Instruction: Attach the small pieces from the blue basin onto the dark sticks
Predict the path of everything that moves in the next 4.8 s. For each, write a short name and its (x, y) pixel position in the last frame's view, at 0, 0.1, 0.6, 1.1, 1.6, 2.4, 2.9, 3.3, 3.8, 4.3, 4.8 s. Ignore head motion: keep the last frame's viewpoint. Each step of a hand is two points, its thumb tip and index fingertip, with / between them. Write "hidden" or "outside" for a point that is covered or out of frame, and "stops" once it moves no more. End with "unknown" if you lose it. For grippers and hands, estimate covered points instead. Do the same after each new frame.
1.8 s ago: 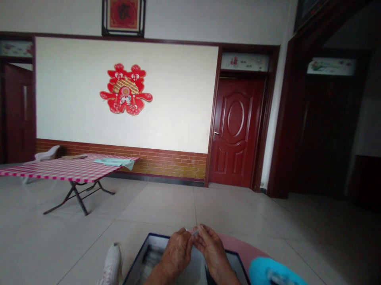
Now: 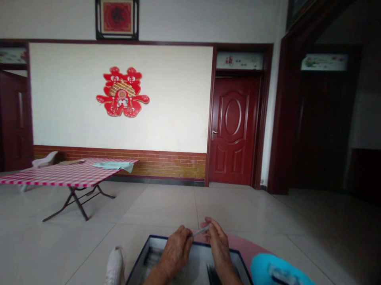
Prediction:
clear pen barrel with dark refill: (195, 234) (195, 233) (191, 226) (185, 219) (169, 251) (172, 255) (172, 255) (172, 256) (172, 256) hidden hidden
translucent pen cap: (205, 229) (205, 229) (203, 220) (196, 215) (181, 254) (184, 257) (183, 256) (183, 257) (183, 257) hidden hidden
clear pen barrel: hidden hidden hidden hidden hidden hidden hidden hidden hidden (179, 260) (193, 242)
left hand: (191, 237)/(194, 238) (191, 237)/(195, 236) (185, 231)/(190, 229) (179, 224)/(184, 222) (166, 251)/(166, 258) (163, 272)/(166, 262) (164, 273)/(166, 267) (164, 279)/(165, 284) outside (178, 265)/(174, 276) (195, 229)/(195, 229)
right hand: (210, 221)/(206, 219) (209, 222)/(206, 219) (211, 222)/(208, 216) (205, 240)/(200, 240) (206, 239)/(200, 240) (205, 239)/(200, 240) (205, 239)/(200, 240) (204, 239)/(200, 240) (205, 240)/(200, 240) (204, 239)/(200, 238) (206, 241)/(200, 241)

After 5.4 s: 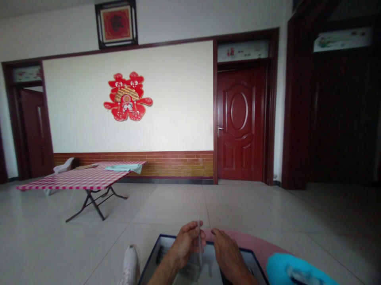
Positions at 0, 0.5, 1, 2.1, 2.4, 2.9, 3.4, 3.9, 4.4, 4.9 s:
clear pen barrel: (199, 238) (203, 247) (198, 227) (197, 240) (198, 240) (200, 247) (209, 268) (215, 273) (203, 249) (201, 238)
thin dark pen refill: hidden hidden hidden hidden outside outside outside (217, 240) (221, 235) (226, 224)
left hand: (201, 228)/(203, 224) (211, 242)/(210, 236) (201, 225)/(204, 222) (200, 232)/(203, 224) (201, 234)/(204, 226) (205, 245)/(209, 242) (214, 284)/outside outside (214, 250)/(222, 249) (207, 239)/(211, 242)
right hand: (218, 240)/(211, 231) (212, 231)/(209, 227) (213, 228)/(214, 233) unknown

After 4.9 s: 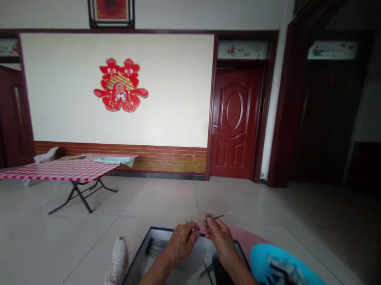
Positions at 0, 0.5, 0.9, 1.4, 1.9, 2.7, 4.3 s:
thin dark pen refill: (217, 218) (215, 219) (210, 222) (203, 224) hidden hidden hidden
thin dark pen refill: (206, 270) (206, 270) (206, 270) (206, 270) (206, 270) (199, 277) hidden
left hand: (198, 231)/(201, 234) (199, 233)/(204, 234) (202, 232)/(207, 235) (196, 228)/(199, 239) (194, 227)/(200, 217) (192, 228)/(199, 222) (190, 226)/(196, 218)
right hand: (208, 218)/(206, 217) (204, 221)/(204, 222) (200, 226)/(198, 226) (216, 214)/(217, 214) (206, 221)/(201, 223) (212, 273)/(200, 275) outside

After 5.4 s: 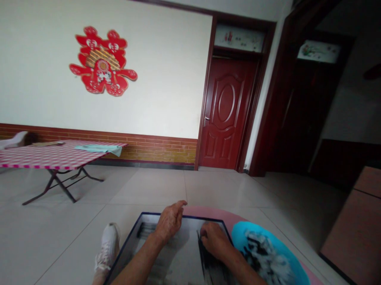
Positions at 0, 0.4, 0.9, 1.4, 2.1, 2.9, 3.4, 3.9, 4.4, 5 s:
thin dark pen refill: (201, 256) (201, 256) (197, 255) (195, 265) hidden hidden hidden hidden hidden hidden
small pen tip piece: hidden hidden hidden hidden hidden hidden (245, 243) (224, 211) (187, 206) (186, 211)
right hand: (207, 235)/(202, 236) (200, 234)/(200, 232) (202, 233)/(200, 232) (196, 248)/(191, 245) (195, 237)/(191, 236) (261, 248)/(253, 251) (252, 247)/(247, 248) (222, 212)/(222, 214) (192, 204)/(191, 201) (189, 206)/(188, 204)

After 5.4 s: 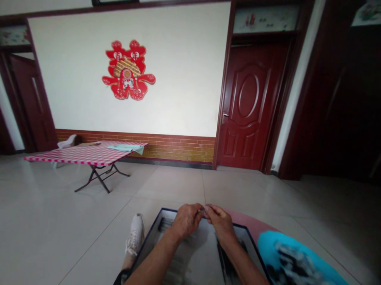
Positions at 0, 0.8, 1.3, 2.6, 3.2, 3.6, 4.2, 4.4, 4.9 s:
clear pen barrel: (198, 211) (199, 209) (201, 209) (204, 214) (202, 213) (205, 213) (190, 198) (193, 199) (202, 202)
left hand: (202, 212)/(205, 211) (201, 209)/(206, 208) (202, 209)/(206, 208) (204, 213)/(208, 212) (204, 213)/(208, 213) (206, 212)/(209, 206) (199, 199)/(194, 193) (198, 199)/(196, 194) (202, 205)/(204, 195)
right hand: (206, 206)/(205, 205) (207, 207)/(205, 209) (210, 207)/(207, 210) (211, 205)/(209, 218) (209, 207)/(206, 217) (212, 203)/(211, 218) (197, 211)/(191, 228) (197, 212)/(191, 227) (249, 222)/(241, 221)

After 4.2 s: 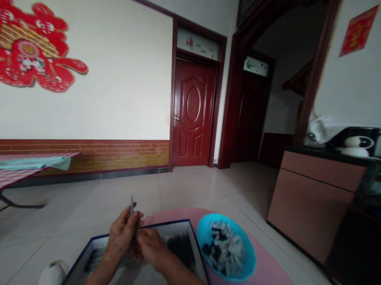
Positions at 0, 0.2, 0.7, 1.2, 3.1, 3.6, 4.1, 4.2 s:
clear pen barrel: (132, 212) (136, 212) (147, 212) (149, 219) (152, 221) (151, 218) (148, 221) (148, 221)
translucent pen cap: hidden hidden hidden hidden (207, 235) (160, 216) (157, 218) (157, 218)
left hand: (142, 211)/(139, 204) (141, 211)/(141, 205) (147, 215)/(151, 204) (151, 223)/(155, 213) (155, 227)/(161, 219) (152, 222)/(158, 213) (152, 224)/(160, 216) (151, 223)/(158, 220)
right hand: (140, 224)/(134, 247) (140, 226)/(134, 246) (191, 215)/(186, 217) (214, 245)/(208, 252) (208, 237)/(205, 237) (162, 211)/(164, 208) (160, 214)/(161, 211) (160, 214)/(161, 211)

